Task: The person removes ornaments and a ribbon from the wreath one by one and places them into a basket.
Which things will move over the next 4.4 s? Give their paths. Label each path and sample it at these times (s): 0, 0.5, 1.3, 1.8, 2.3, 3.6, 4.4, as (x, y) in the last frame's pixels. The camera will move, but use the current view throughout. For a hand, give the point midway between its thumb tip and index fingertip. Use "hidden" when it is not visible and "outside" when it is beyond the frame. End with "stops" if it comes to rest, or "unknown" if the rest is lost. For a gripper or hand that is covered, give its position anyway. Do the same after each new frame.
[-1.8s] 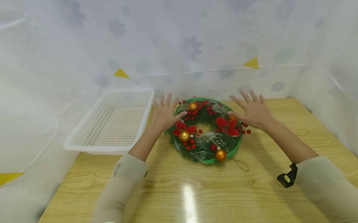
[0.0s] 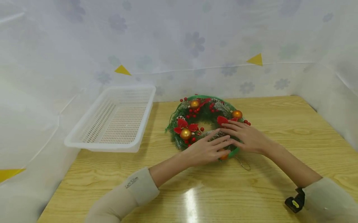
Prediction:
gold ball ornament: (223, 155) (225, 151) (216, 127) (218, 125) (221, 128) (225, 128) (172, 111)
left hand: (226, 154) (228, 148) (220, 129) (222, 127) (227, 129) (229, 129) (177, 111)

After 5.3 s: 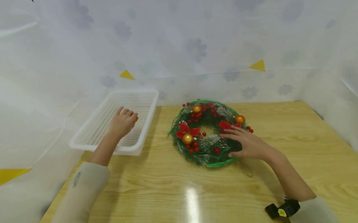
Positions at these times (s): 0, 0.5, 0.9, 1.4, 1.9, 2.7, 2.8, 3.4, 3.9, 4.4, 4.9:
gold ball ornament: (135, 118) (136, 126) (136, 127) (139, 123) stops
gold ball ornament: (187, 139) (187, 139) (187, 139) (187, 139) (187, 139) (192, 136) (193, 135) (197, 131) (195, 127) (175, 118) (143, 112)
left hand: (136, 119) (138, 126) (138, 129) (147, 114) (184, 127) (195, 137) (196, 136) (201, 132) (198, 128) (178, 119) (145, 113)

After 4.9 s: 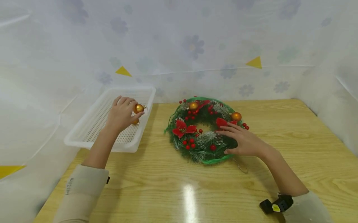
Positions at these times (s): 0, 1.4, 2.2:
gold ball ornament: (139, 109) (126, 123) (128, 126)
left hand: (141, 110) (128, 123) (135, 110)

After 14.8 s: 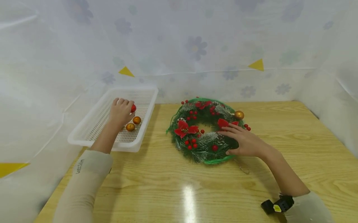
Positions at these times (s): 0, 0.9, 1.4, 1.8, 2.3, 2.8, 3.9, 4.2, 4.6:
small red ball ornament: (133, 108) (138, 123) (138, 125) (141, 124) stops
green Christmas wreath: (208, 131) (208, 131) (208, 131) (208, 131) (208, 131) (208, 131) (216, 131) stops
left hand: (134, 108) (140, 124) (140, 126) (141, 116) (183, 117) (216, 149) (198, 138) (198, 139) (219, 150)

